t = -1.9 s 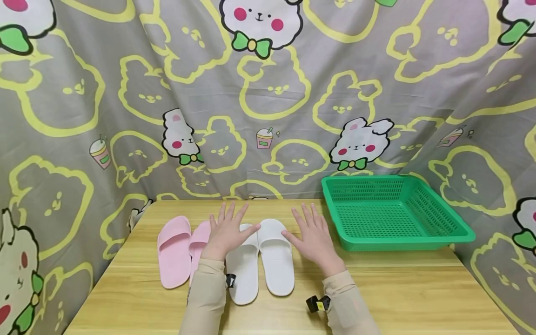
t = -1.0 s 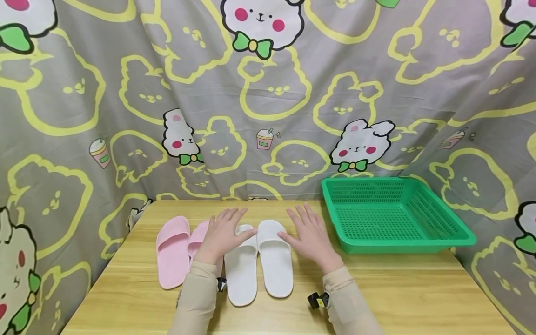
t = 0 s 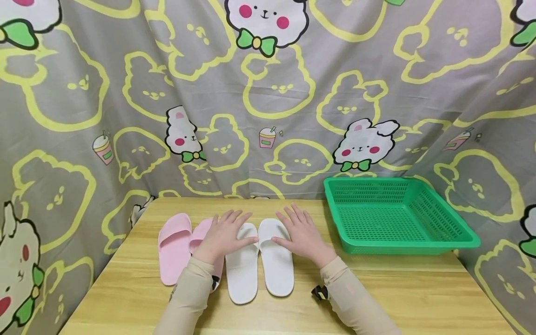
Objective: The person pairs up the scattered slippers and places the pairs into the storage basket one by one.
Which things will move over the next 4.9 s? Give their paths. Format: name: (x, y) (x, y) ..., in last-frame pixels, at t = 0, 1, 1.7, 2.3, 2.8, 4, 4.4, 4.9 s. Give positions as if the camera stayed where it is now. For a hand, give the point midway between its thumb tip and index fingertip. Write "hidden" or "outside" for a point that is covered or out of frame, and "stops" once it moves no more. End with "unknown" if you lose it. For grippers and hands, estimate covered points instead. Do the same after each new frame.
white slipper: (242, 262) (242, 262) (242, 262) (243, 263) (243, 262) (245, 259) (245, 255) (244, 251)
left hand: (254, 227) (258, 237) (257, 240) (253, 239) (253, 238) (253, 236) (253, 234) (251, 231)
right hand: (275, 227) (270, 233) (268, 236) (270, 235) (272, 235) (276, 233) stops

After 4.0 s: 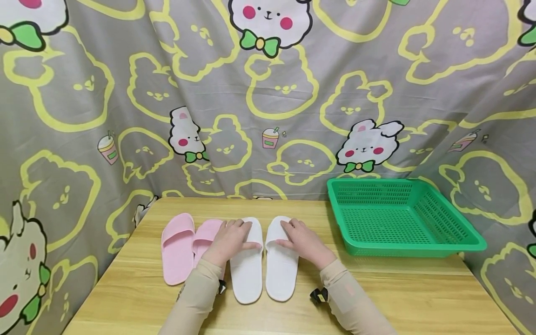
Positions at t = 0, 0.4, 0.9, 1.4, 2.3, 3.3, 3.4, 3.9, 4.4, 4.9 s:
white slipper: (247, 260) (247, 255) (247, 251) (245, 248) (242, 243) (243, 238) (243, 238) (242, 235) (242, 232) (236, 224)
white slipper: (281, 258) (282, 256) (284, 254) (284, 251) (287, 249) (288, 247) (288, 247) (287, 245) (290, 241) (293, 234)
left hand: (255, 237) (255, 234) (254, 231) (251, 229) (245, 224) (244, 221) (243, 220) (240, 219) (238, 215) (230, 210)
right hand: (278, 234) (279, 233) (280, 233) (282, 230) (287, 230) (289, 227) (290, 227) (291, 225) (295, 222) (299, 217)

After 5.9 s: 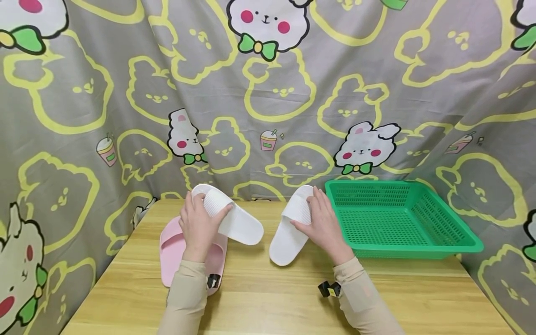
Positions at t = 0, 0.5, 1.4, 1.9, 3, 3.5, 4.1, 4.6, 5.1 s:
white slipper: (229, 216) (232, 214) (235, 214) (233, 215) (238, 216) (240, 220) (244, 222) stops
white slipper: (292, 227) (292, 223) (289, 217) (288, 216) (285, 216) stops
left hand: (216, 203) (218, 200) (217, 202) (213, 203) (220, 206) (222, 207) (223, 208) stops

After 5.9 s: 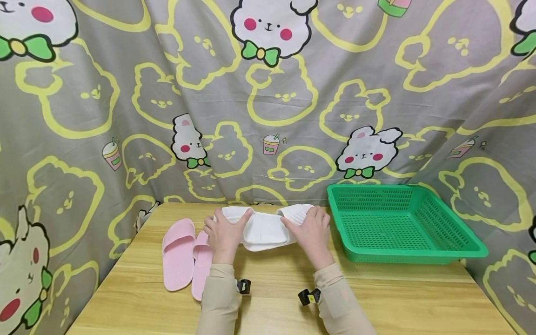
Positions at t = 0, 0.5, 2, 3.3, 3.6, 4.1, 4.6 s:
white slipper: (254, 226) (257, 226) (268, 220) (272, 221) (273, 221) (275, 219) (278, 217)
white slipper: (286, 222) (286, 222) (296, 217) (297, 215) (298, 216) (300, 214) (302, 213)
left hand: (234, 211) (237, 210) (245, 208) (244, 210) (246, 210) (251, 218) (254, 220)
right hand: (297, 218) (298, 217) (308, 214) (308, 214) (308, 215) (309, 214) (312, 212)

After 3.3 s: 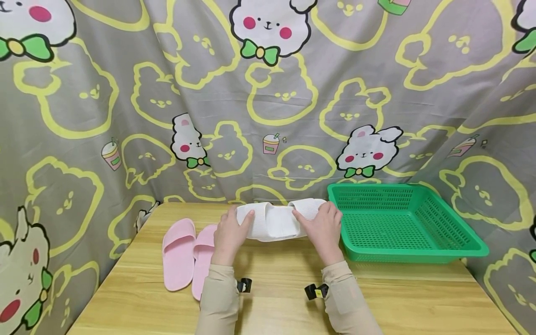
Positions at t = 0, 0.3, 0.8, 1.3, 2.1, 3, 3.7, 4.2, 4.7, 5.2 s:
white slipper: (272, 221) (273, 221) (275, 218) (278, 217) (279, 217) (280, 216) stops
left hand: (244, 209) (245, 210) (251, 218) (254, 220) (257, 219) (260, 220) stops

